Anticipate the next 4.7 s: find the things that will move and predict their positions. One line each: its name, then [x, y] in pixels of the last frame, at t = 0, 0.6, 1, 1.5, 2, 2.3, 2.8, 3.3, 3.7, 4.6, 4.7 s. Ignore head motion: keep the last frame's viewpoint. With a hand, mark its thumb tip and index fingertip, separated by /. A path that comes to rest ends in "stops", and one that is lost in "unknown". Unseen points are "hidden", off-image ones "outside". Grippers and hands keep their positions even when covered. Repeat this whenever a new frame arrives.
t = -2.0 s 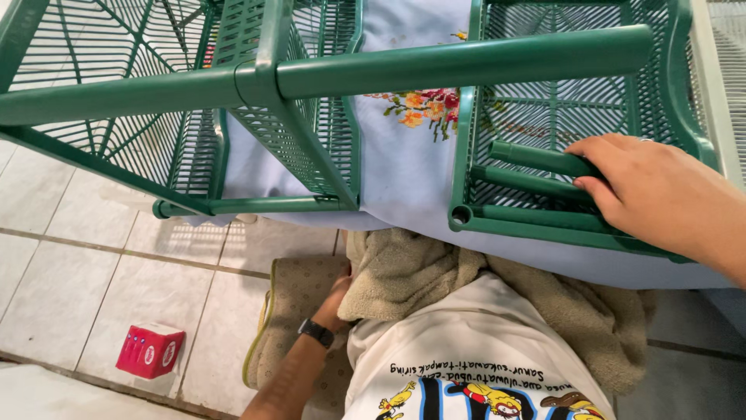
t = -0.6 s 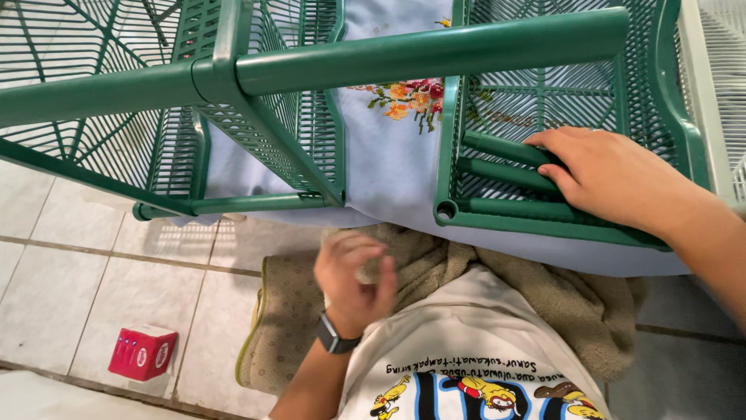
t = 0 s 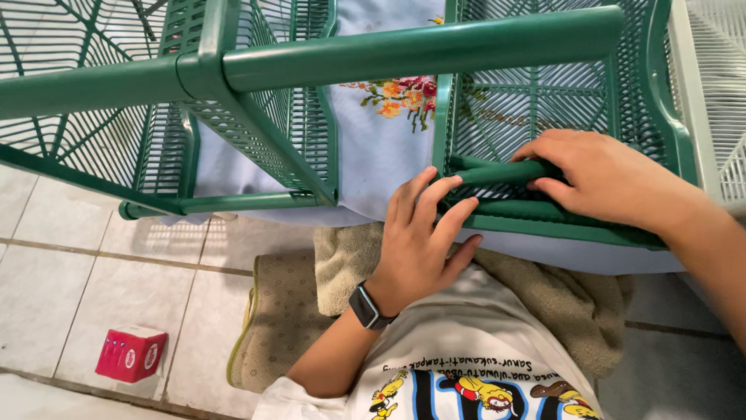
green plastic tube: [545, 171] [551, 192] [544, 190] stops
green plastic tube: [425, 51] [425, 51] [425, 51] [425, 51] [425, 51] [425, 51] [425, 51] [441, 46] [445, 39] [438, 50] [437, 50]
left hand: [475, 235]/[473, 198] [474, 235]/[475, 198] [471, 234]/[471, 191] [468, 241]/[459, 180] [462, 240]/[465, 189] [454, 241]/[448, 190] [305, 194]/[279, 159] [252, 93]/[200, 11] [242, 89]/[198, 26] [245, 92]/[210, 26] [246, 93]/[209, 27]
right hand: [530, 188]/[520, 161] [530, 182]/[520, 163] [526, 184]/[508, 158] [526, 187]/[511, 151] [522, 187]/[505, 145] [534, 188]/[517, 144] [588, 130]/[568, 95] [438, 101]/[435, 58] [417, 107]/[461, 89] [416, 56]/[437, 39] [434, 56]/[452, 38]

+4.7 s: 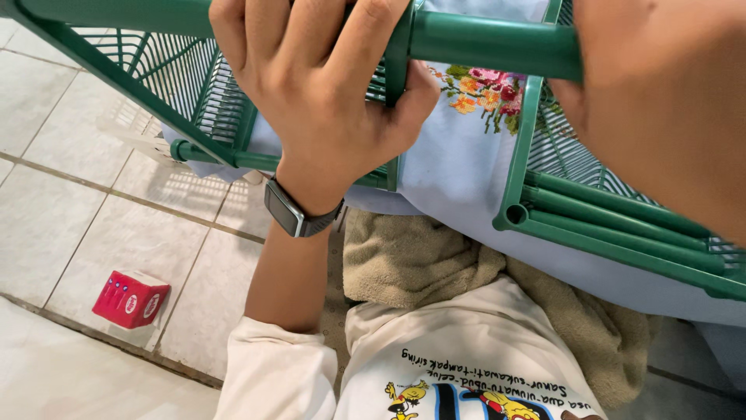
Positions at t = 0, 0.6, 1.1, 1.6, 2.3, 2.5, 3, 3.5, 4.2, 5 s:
green plastic tube: [592, 55] [586, 51] [587, 47] [576, 63] [587, 68] [591, 65] [588, 62] [582, 66] [607, 140] [627, 178]
right hand: [567, 63]/[597, 48] [536, 65]/[584, 53] [496, 119]/[512, 95] [505, 109]/[523, 88] [603, 49]/[595, 29] [600, 50]/[583, 28] [497, 113]/[544, 108] [518, 108]/[562, 97] [579, 185]/[606, 172] [595, 196]/[595, 189]

